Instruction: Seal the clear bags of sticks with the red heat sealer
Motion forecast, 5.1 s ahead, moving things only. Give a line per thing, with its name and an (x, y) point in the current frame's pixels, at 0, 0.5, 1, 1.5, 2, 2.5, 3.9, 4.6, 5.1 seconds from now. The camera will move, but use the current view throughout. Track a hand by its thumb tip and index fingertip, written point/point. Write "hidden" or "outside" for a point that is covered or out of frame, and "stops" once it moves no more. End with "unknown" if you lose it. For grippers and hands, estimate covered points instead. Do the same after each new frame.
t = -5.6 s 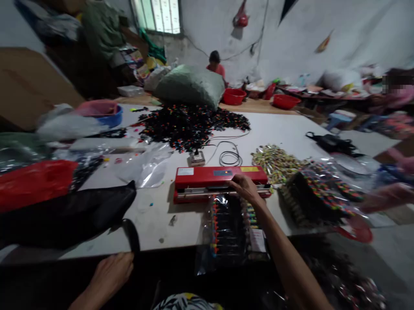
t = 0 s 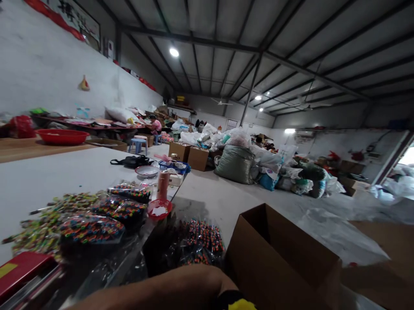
red heat sealer: (23, 276) (23, 276) (23, 276) (23, 276) (23, 276) (23, 276) (23, 276) (23, 276) outside

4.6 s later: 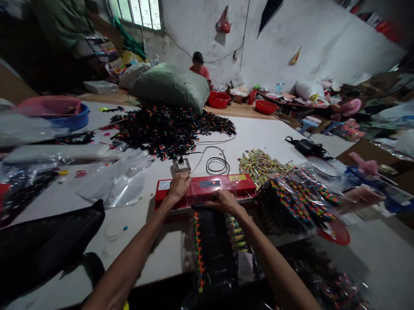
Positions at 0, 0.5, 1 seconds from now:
left hand: (191, 177)/(191, 182) (206, 195)/(203, 196) (47, 192)/(70, 180)

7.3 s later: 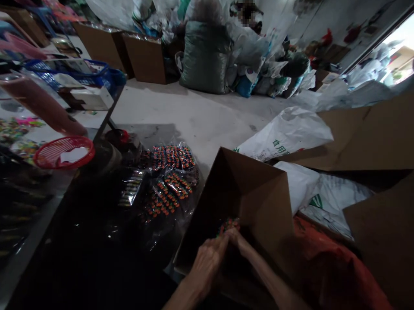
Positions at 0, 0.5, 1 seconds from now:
stack of bagged sticks: (16, 207) (16, 207) outside
left hand: (223, 253)/(232, 239) (50, 290)/(55, 276) unknown

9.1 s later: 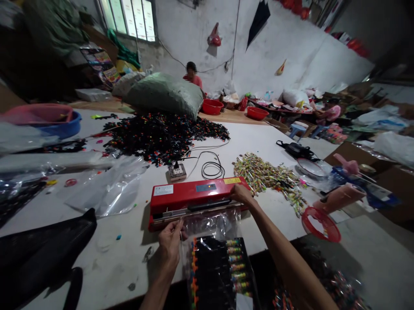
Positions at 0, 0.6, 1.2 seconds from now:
right hand: (231, 195)/(232, 194) (233, 183)/(233, 188) (237, 183)/(236, 188)

